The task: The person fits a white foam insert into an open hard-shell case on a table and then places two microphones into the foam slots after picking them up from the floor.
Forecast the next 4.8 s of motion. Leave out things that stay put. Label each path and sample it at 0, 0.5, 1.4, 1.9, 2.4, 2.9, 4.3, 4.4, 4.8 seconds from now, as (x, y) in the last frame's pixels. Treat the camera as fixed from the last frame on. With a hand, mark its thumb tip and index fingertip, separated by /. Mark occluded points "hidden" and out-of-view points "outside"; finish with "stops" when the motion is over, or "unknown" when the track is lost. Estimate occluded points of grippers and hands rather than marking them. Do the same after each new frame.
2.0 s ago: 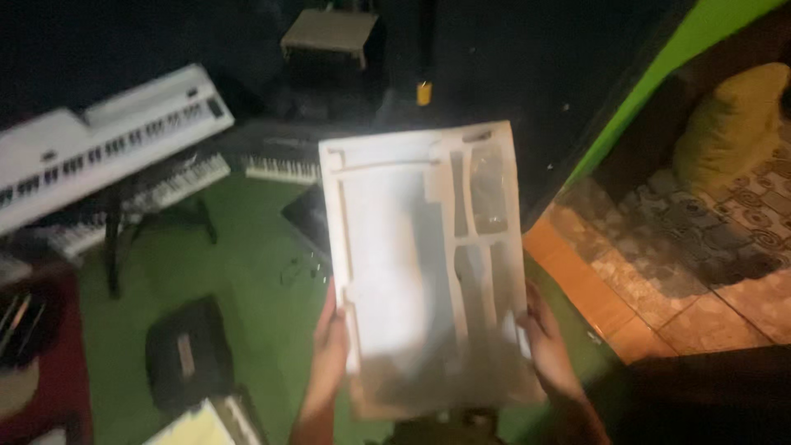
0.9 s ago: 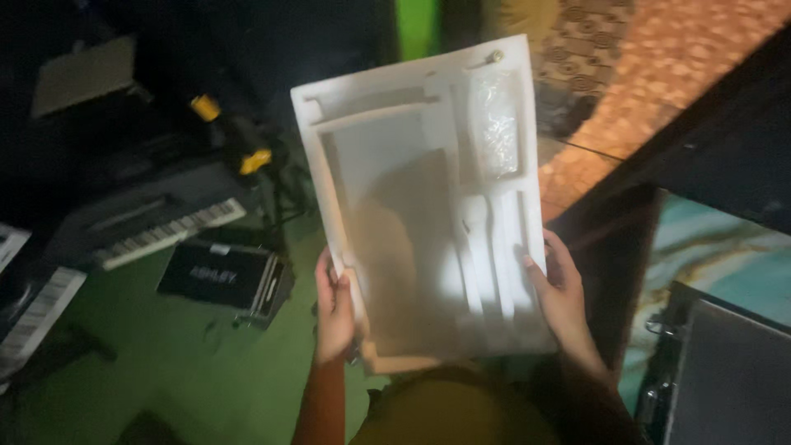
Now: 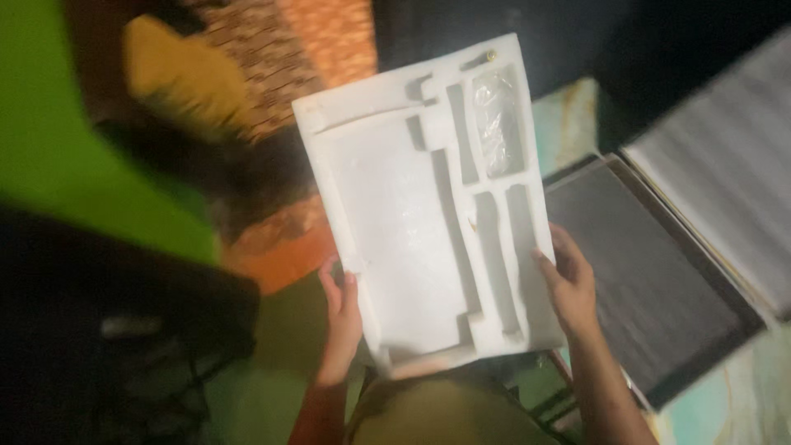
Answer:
white foam insert: (433, 210) (440, 169) (535, 138) (537, 132) (527, 135) (518, 157) stops
left hand: (348, 274)/(340, 256) (357, 234)/(346, 216) (445, 200)/(418, 192) (469, 185)/(465, 197) (485, 197)/(483, 210) (490, 214)/(486, 225) (434, 150)/(439, 120) (434, 151)/(438, 122) (438, 158)/(452, 125)
right hand: (537, 254)/(543, 226) (545, 211)/(554, 183) (645, 171)/(661, 150) (627, 108)/(626, 81) (591, 92)/(583, 76) (574, 122)/(563, 106) (573, 222)/(598, 197) (570, 222)/(595, 202) (561, 208)/(595, 196)

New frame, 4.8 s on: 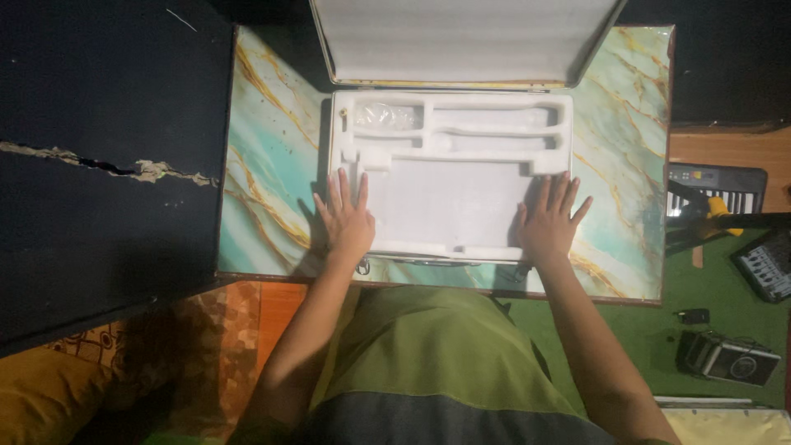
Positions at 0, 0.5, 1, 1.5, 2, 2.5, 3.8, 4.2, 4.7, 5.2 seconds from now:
left hand: (369, 214)/(364, 174) (419, 225)/(414, 186) (445, 232)/(446, 194) (444, 227)/(453, 199) (417, 267)/(403, 239) (401, 243)/(398, 224) (344, 176)/(330, 140) (345, 144)/(333, 116) (352, 146)/(341, 112) (344, 127)/(349, 119)
right hand: (521, 204)/(551, 175) (465, 226)/(480, 187) (455, 239)/(454, 212) (455, 241)/(460, 214) (457, 269)/(456, 243) (502, 232)/(518, 208) (550, 176)/(574, 142) (529, 179)/(547, 139) (421, 173)/(423, 139) (408, 166)/(418, 134)

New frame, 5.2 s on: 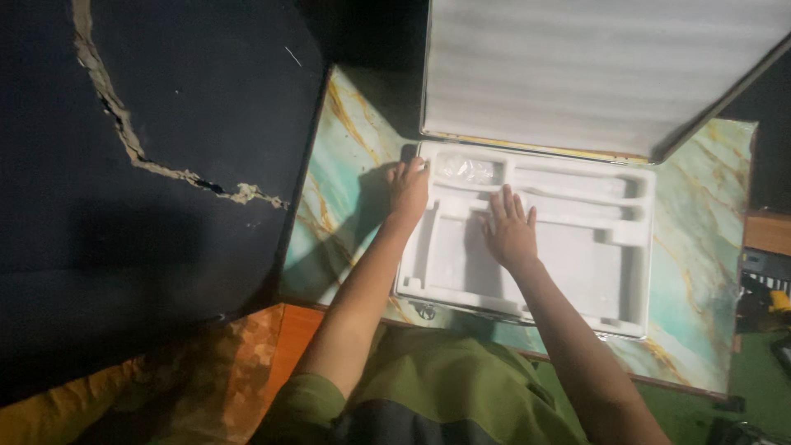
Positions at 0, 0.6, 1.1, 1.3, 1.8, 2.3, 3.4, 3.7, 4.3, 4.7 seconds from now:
left hand: (423, 176)/(428, 169) (435, 194)/(427, 175) (443, 229)/(438, 194) (444, 235)/(439, 200) (448, 245)/(442, 209) (451, 242)/(444, 204) (464, 183)/(452, 170) (464, 186)/(456, 164) (467, 185)/(465, 168) (495, 194)/(488, 176)
right hand: (482, 222)/(495, 193) (481, 230)/(496, 195) (545, 240)/(564, 207) (589, 254)/(610, 221) (608, 271)/(633, 234) (607, 276)/(641, 245) (609, 281)/(643, 245) (627, 281)/(642, 237) (630, 292)/(644, 243) (629, 288)/(644, 240)

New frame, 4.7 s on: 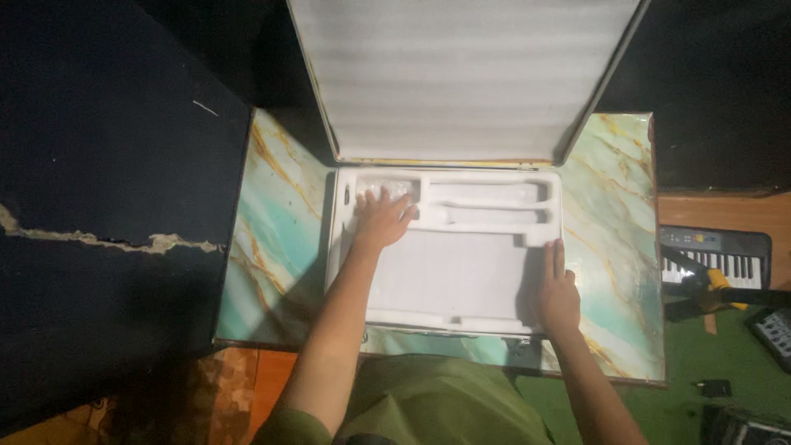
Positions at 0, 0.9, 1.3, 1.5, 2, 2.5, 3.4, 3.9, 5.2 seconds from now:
left hand: (412, 212)/(406, 196) (400, 215)/(384, 191) (407, 224)/(392, 194) (404, 239)/(390, 203) (384, 299)/(372, 321) (416, 322)/(417, 300) (367, 315)/(349, 324) (438, 367)/(429, 367) outside
right hand: (548, 289)/(553, 240) (542, 285)/(549, 246) (531, 283)/(553, 244) (523, 276)/(545, 242) (493, 302)/(507, 326) (505, 335)/(500, 313) (477, 388)/(479, 375) outside outside

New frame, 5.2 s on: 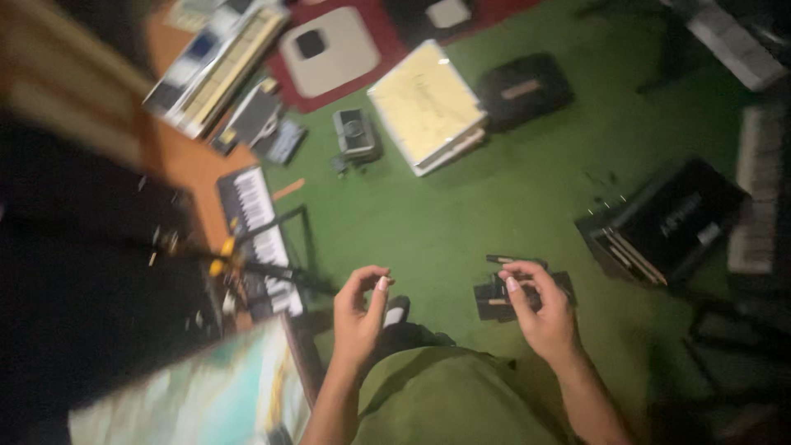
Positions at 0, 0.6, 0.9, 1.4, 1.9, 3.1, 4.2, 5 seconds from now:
left hand: (384, 283)/(385, 273) (437, 207)/(445, 201) (465, 227)/(475, 222) (496, 261)/(507, 257) (505, 272)/(516, 267) (532, 279)/(498, 284) (577, 186)/(581, 188) (571, 257)/(568, 257)
right hand: (511, 284)/(509, 272) (530, 287)/(538, 277) (542, 329)/(554, 322) (559, 385)/(567, 377) (572, 400)/(586, 394) (592, 408)/(594, 410) (571, 291)/(583, 294) (548, 309)/(569, 312)

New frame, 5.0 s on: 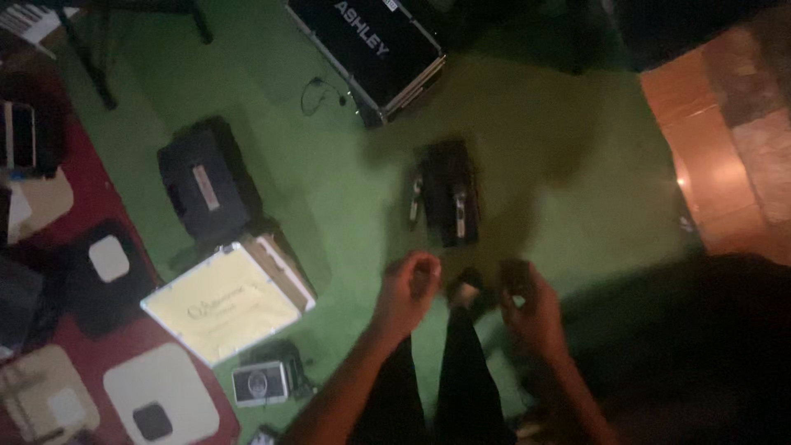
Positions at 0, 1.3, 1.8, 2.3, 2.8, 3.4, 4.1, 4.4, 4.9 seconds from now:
silver and black wireless microphone: (460, 213) (460, 213) (459, 210) (454, 215) (450, 195) (442, 236) (512, 360) (601, 398) outside
left hand: (439, 270)/(437, 268) (454, 219)/(449, 211) (460, 214)/(450, 207) (461, 212)/(443, 208) (448, 194)/(440, 193) (442, 244)/(435, 217) (500, 372)/(484, 313) (524, 348)/(528, 294) (593, 422)/(583, 329)
right hand: (504, 290)/(507, 264) (466, 230)/(475, 226) (452, 229)/(465, 225) (451, 231)/(462, 220) (451, 217)/(457, 206) (477, 292)/(475, 265) (557, 403)/(557, 358) (656, 438)/(643, 394) outside

